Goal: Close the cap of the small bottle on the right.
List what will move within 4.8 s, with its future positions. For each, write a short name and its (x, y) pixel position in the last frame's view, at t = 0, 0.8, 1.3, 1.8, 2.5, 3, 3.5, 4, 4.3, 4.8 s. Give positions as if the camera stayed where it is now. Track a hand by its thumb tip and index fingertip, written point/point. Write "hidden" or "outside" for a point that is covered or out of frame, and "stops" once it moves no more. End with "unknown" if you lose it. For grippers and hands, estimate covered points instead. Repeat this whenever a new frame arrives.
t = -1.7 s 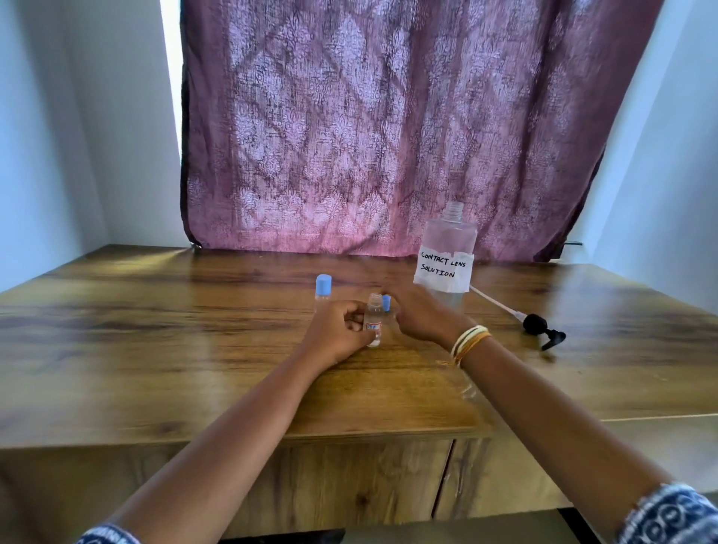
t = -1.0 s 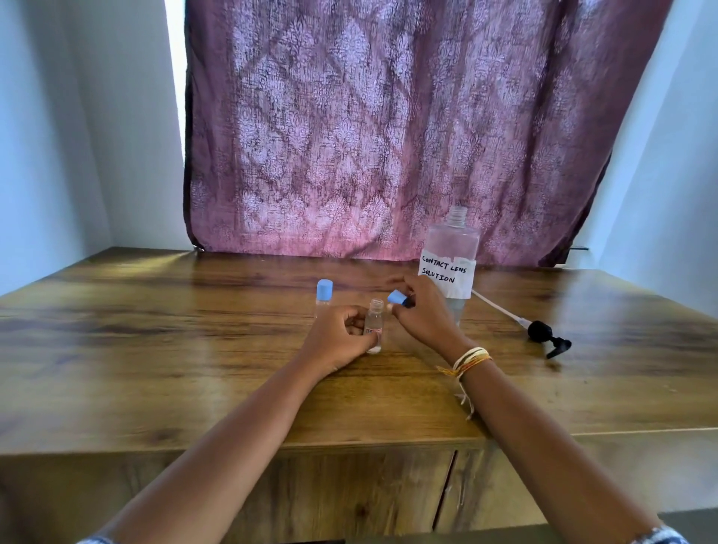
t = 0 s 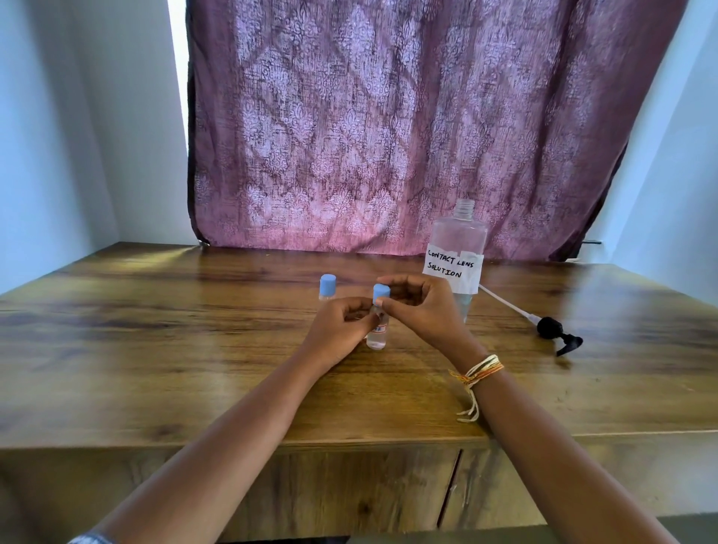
small clear bottle: (377, 328) (378, 327) (379, 328) (378, 327) (378, 327) (378, 328) (379, 328) (378, 325) (387, 308) (386, 310)
left hand: (382, 312)/(387, 302) (385, 314)/(386, 305) (384, 314)/(385, 305) (385, 314)/(384, 303) (386, 316)/(387, 307) (384, 316)/(385, 304) (384, 318)/(381, 303) (382, 318)/(379, 295) (381, 323)/(371, 295) (372, 342)/(379, 334)
right hand: (376, 303)/(379, 283) (381, 304)/(384, 267) (384, 302)/(389, 265) (388, 304)/(388, 266) (382, 306)/(389, 268) (382, 306)/(383, 272) (379, 305)/(378, 282) (374, 339)/(372, 313) (375, 324)/(382, 302) (382, 334)/(391, 309)

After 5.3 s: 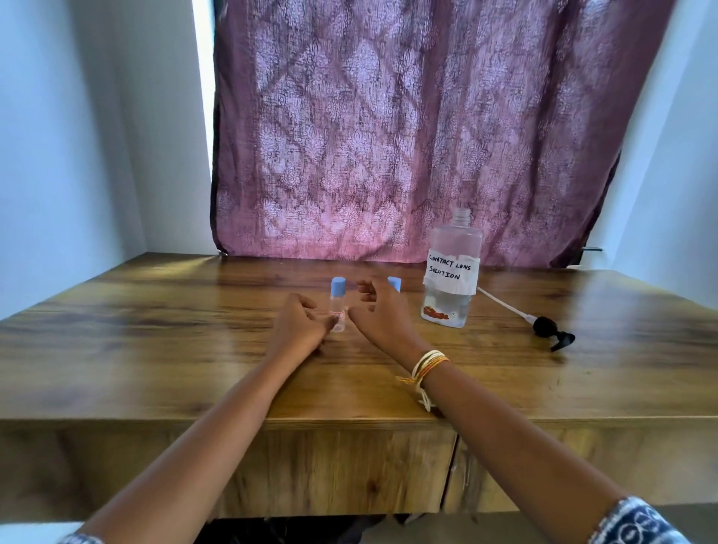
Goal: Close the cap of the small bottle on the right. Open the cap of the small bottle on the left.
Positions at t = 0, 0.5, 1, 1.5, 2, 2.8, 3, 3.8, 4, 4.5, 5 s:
left hand: (340, 314)/(318, 304) (346, 310)/(348, 303) (349, 316)/(350, 312) (350, 318)/(352, 314) (350, 321)/(353, 315) (349, 319)/(350, 313) (350, 319)/(350, 313) (348, 319)/(351, 312) (347, 318)/(351, 309) (345, 316)/(340, 308) (339, 321)/(330, 308)
right hand: (348, 307)/(355, 286) (330, 297)/(339, 285) (329, 302)/(335, 288) (333, 301)/(329, 283) (336, 305)/(329, 281) (337, 304)/(340, 278) (331, 305)/(336, 280) (327, 307)/(337, 285) (332, 303)/(335, 281) (336, 295)/(347, 280) (342, 298)/(335, 286)

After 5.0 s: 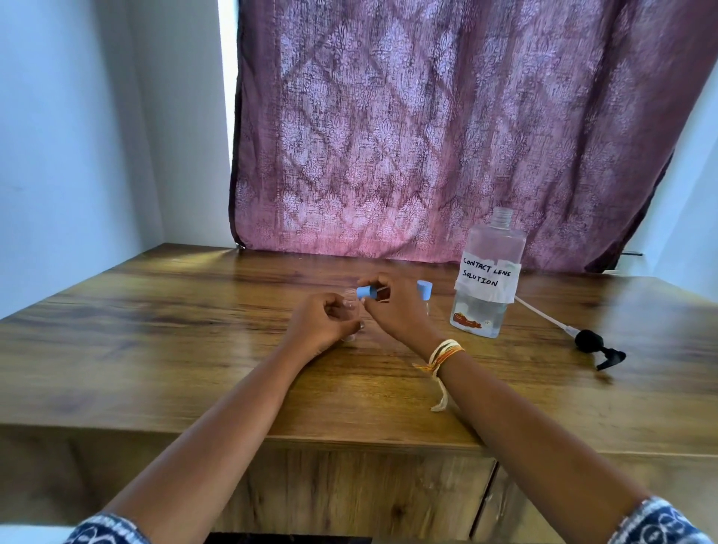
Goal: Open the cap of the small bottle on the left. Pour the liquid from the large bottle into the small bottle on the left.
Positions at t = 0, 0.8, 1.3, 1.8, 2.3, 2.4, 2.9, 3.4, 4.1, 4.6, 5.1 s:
small clear bottle: (350, 315) (350, 318) (373, 324) (389, 328) (392, 329) (392, 330) (394, 335) (400, 342) (408, 351) (415, 358) (418, 359)
large clear contact lens solution bottle: (489, 274) (489, 274) (489, 274) (489, 274) (487, 275) (486, 275) (493, 292) (498, 296) (476, 313) stops
left hand: (364, 326)/(355, 312) (368, 348)/(353, 313) (379, 356)/(374, 323) (403, 364)/(394, 324) (412, 363)/(386, 320) (411, 359)/(385, 321) (399, 331)/(395, 317) (408, 336)/(399, 320) (421, 340)/(415, 331) (420, 339)/(427, 331) (423, 339)/(430, 332)
right hand: (367, 302)/(359, 288) (365, 321)/(365, 311) (408, 351)/(400, 332) (483, 282)/(485, 281) (469, 243)/(517, 222) (467, 246)/(509, 228) (472, 260)/(501, 238) (464, 293)/(481, 253) (437, 315)/(446, 284) (434, 317)/(442, 288) (435, 317)/(442, 290)

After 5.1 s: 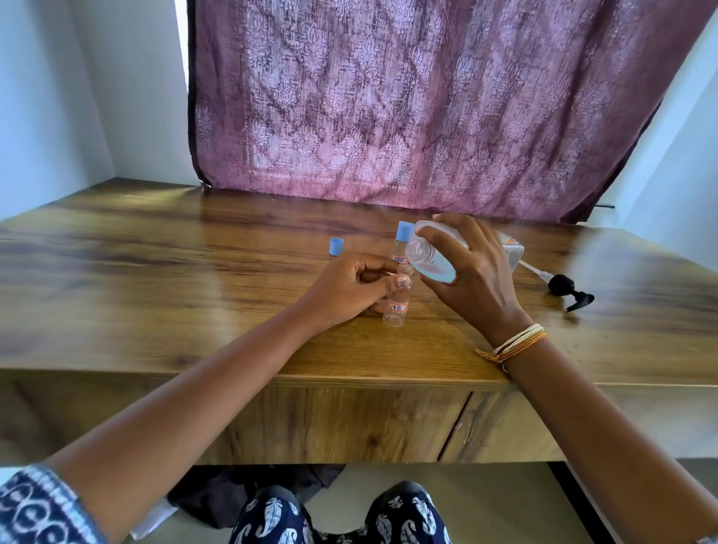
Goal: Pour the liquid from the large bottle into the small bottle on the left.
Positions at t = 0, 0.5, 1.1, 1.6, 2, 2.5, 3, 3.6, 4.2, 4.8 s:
large clear contact lens solution bottle: (461, 252) (462, 250) (464, 247) (467, 245) (469, 243) stops

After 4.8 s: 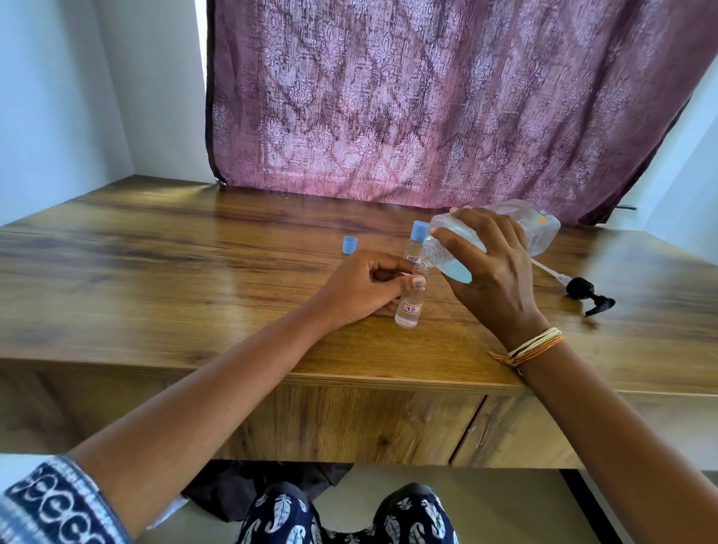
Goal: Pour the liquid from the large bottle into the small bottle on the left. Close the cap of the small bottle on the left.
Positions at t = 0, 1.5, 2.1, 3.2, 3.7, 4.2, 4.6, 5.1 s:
large clear contact lens solution bottle: (489, 239) (490, 237) (488, 241) (484, 225) (489, 219) (491, 217) (505, 200) (505, 200)
right hand: (442, 250)/(443, 226) (442, 248)/(443, 225) (438, 251)/(442, 227) (464, 199)/(482, 171) (478, 196)/(487, 165) (487, 188)/(522, 146) (450, 189)/(459, 167) (362, 236)/(341, 220)

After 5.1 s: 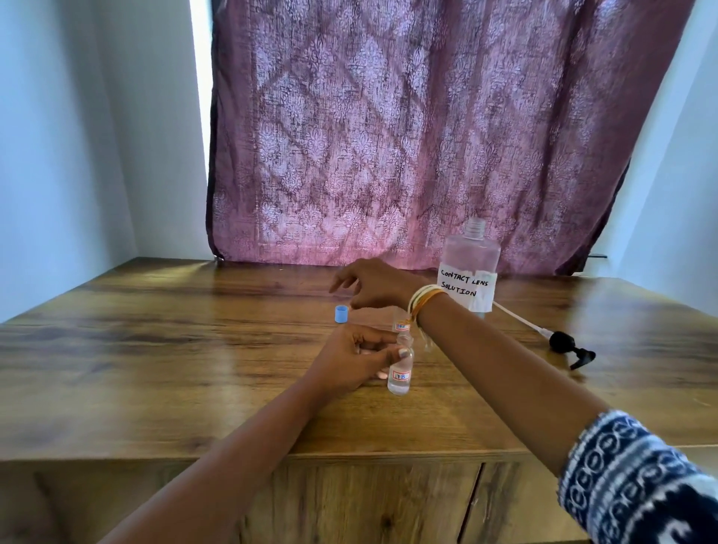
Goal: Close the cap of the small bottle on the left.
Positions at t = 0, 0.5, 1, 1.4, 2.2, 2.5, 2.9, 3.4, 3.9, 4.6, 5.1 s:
light blue bottle cap: (341, 314) (346, 319) (395, 296) (405, 326) (405, 331) stops
left hand: (401, 349)/(405, 345) (404, 350)/(409, 343) (405, 348)/(410, 341) (405, 349)/(412, 339) (407, 360)/(404, 357) stops
right hand: (352, 306)/(332, 292) (356, 312)/(344, 314) (393, 295)/(385, 284) (404, 312)/(409, 319) (388, 333)/(408, 328) (412, 337)/(397, 313) (401, 345)/(398, 304) (409, 344)/(404, 307) (414, 343)/(406, 301) (406, 350)/(407, 304) (405, 345)/(398, 306)

